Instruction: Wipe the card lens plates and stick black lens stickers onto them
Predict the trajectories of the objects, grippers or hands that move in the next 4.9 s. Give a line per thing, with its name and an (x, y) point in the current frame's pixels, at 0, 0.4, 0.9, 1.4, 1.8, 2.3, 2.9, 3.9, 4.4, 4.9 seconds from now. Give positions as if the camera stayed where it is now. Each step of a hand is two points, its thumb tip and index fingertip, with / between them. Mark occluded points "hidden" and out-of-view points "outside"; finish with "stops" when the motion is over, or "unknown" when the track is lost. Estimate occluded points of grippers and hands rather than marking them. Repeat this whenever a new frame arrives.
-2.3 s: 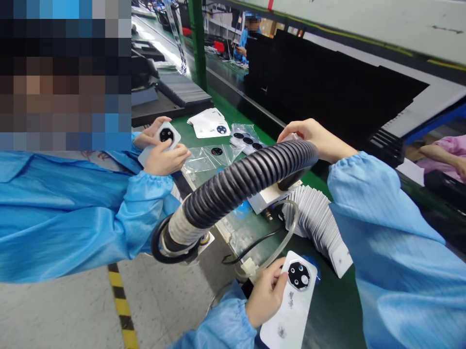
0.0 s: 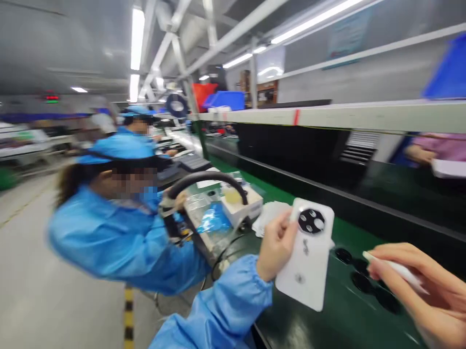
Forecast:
white card with black octagonal lens plate: (306, 254) (378, 268) (377, 266) (375, 266) (377, 265) (373, 261) stops
folded white wiping cloth: (399, 272) (450, 288) (410, 271) (402, 273) (400, 273) (395, 272) (395, 271) (443, 284) (422, 282) (394, 283)
left hand: (302, 223)/(300, 211) (371, 241)/(364, 218) (362, 253)/(371, 227) (358, 256)/(369, 226) (358, 259)/(373, 228) (354, 258)/(374, 230) (352, 255)/(370, 227) (358, 236)/(356, 215) (351, 238)/(355, 217) unknown
right hand: (375, 266)/(376, 260) (416, 273)/(416, 260) (385, 256)/(389, 250) (381, 256)/(379, 249) (383, 257)/(382, 251) (377, 254)/(375, 249) (374, 253)/(373, 248) (403, 261)/(408, 261) (389, 259)/(390, 257) (375, 268)/(371, 256)

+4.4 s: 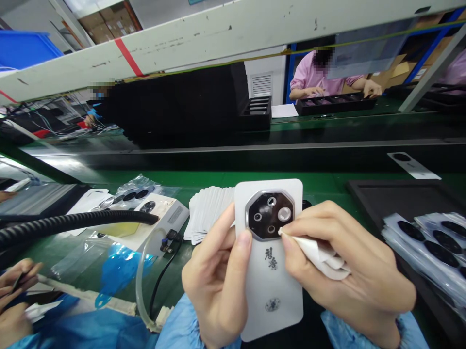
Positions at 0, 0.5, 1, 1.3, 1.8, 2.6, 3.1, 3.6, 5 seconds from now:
white card with black octagonal lens plate: (270, 259) (270, 257) (270, 256) (273, 265) (274, 263) (282, 255) (281, 258) (277, 259) (267, 281)
folded white wiping cloth: (319, 255) (299, 260) (314, 262) (346, 262) (335, 275) (319, 264) (310, 270) (310, 265) (349, 269)
right hand: (288, 235)/(286, 238) (281, 246)/(272, 239) (285, 237)/(285, 239) (305, 242)/(310, 248) (294, 248)/(292, 245) (293, 238)/(288, 239) (287, 252)/(278, 243) (285, 239)/(286, 237) (308, 242)/(313, 248)

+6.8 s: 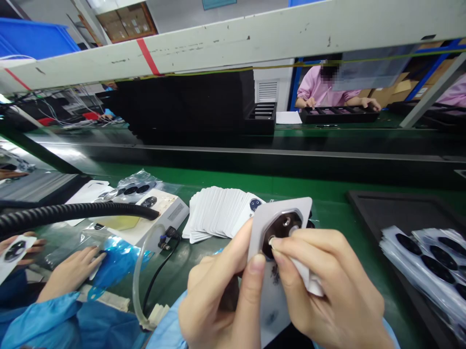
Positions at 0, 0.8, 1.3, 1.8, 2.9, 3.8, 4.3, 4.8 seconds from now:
white card with black octagonal lens plate: (276, 272) (283, 277) (273, 268) (273, 268) (277, 280) (264, 266) (270, 278) (270, 269)
folded white wiping cloth: (306, 275) (333, 278) (298, 273) (296, 269) (341, 287) (318, 283) (356, 286) (308, 282)
left hand: (252, 252)/(244, 224) (260, 244)/(249, 214) (252, 251)/(244, 219) (252, 252)/(245, 215) (252, 239)/(244, 208) (241, 233)/(225, 207) (245, 227)/(245, 205) (249, 242)/(233, 213)
right hand: (285, 249)/(279, 245) (294, 255)/(292, 248) (281, 246)/(272, 232) (280, 253)/(269, 237) (298, 266)/(297, 259) (282, 263)/(277, 259) (313, 260)/(311, 266) (291, 251)/(280, 242)

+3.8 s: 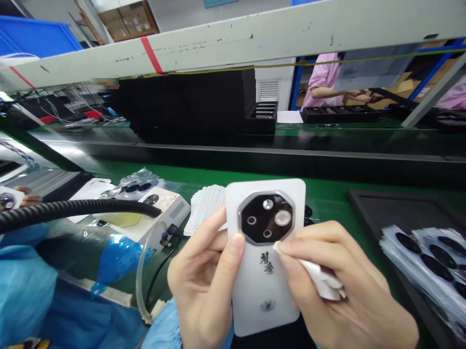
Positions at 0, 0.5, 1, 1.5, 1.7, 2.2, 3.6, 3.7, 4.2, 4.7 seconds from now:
white card with black octagonal lens plate: (266, 260) (272, 271) (272, 262) (265, 256) (272, 256) (279, 271) (272, 260) (274, 260) (280, 270) (279, 272)
folded white wiping cloth: (318, 276) (355, 277) (308, 275) (293, 266) (312, 267) (361, 273) (292, 262) (293, 263) (355, 281) (363, 283)
left hand: (243, 229)/(228, 203) (248, 222)/(248, 202) (251, 238)/(236, 209) (244, 236)/(228, 208) (250, 230)/(238, 210) (253, 225)/(251, 205) (256, 235)/(241, 211) (256, 235)/(242, 210) (252, 231)/(244, 204) (251, 228)/(244, 202)
right hand: (284, 258)/(279, 253) (314, 254)/(312, 258) (293, 246)/(282, 237) (291, 255)/(268, 237) (290, 251)/(276, 245) (345, 263)/(326, 255) (293, 255)/(273, 236) (299, 256)/(276, 239) (312, 254)/(311, 256) (337, 263)/(320, 262)

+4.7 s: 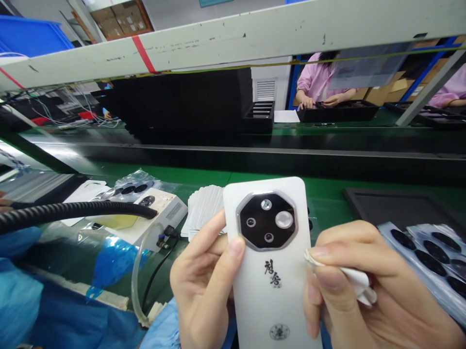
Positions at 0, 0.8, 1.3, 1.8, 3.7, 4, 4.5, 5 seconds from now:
white card with black octagonal lens plate: (272, 271) (272, 277) (274, 278) (274, 279) (273, 272) (278, 279) (280, 287) (277, 278)
folded white wiping cloth: (352, 280) (356, 287) (356, 287) (357, 288) (290, 268) (378, 278) (372, 268) (304, 274)
left hand: (244, 228)/(238, 202) (248, 229)/(242, 205) (247, 233)/(242, 208) (248, 233)/(239, 208) (245, 261)/(241, 226) (254, 231)/(243, 204) (251, 237)/(240, 208) (259, 249)/(247, 217)
right hand: (326, 261)/(311, 260) (332, 275)/(315, 268) (332, 260)/(316, 259) (328, 278)/(314, 267) (285, 256)/(277, 246) (354, 254)/(339, 251) (355, 254)/(337, 256) (285, 261)/(279, 243)

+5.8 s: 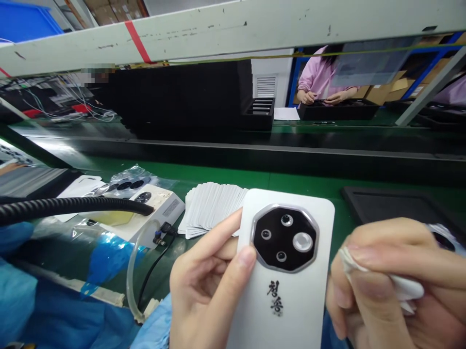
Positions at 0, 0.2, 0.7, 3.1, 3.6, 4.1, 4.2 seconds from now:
white card with black octagonal lens plate: (277, 293) hidden hidden (282, 260) (283, 266) (281, 257) (282, 257)
folded white wiping cloth: (360, 275) (377, 274) (373, 266) (323, 281) (322, 290) (322, 278) (321, 276)

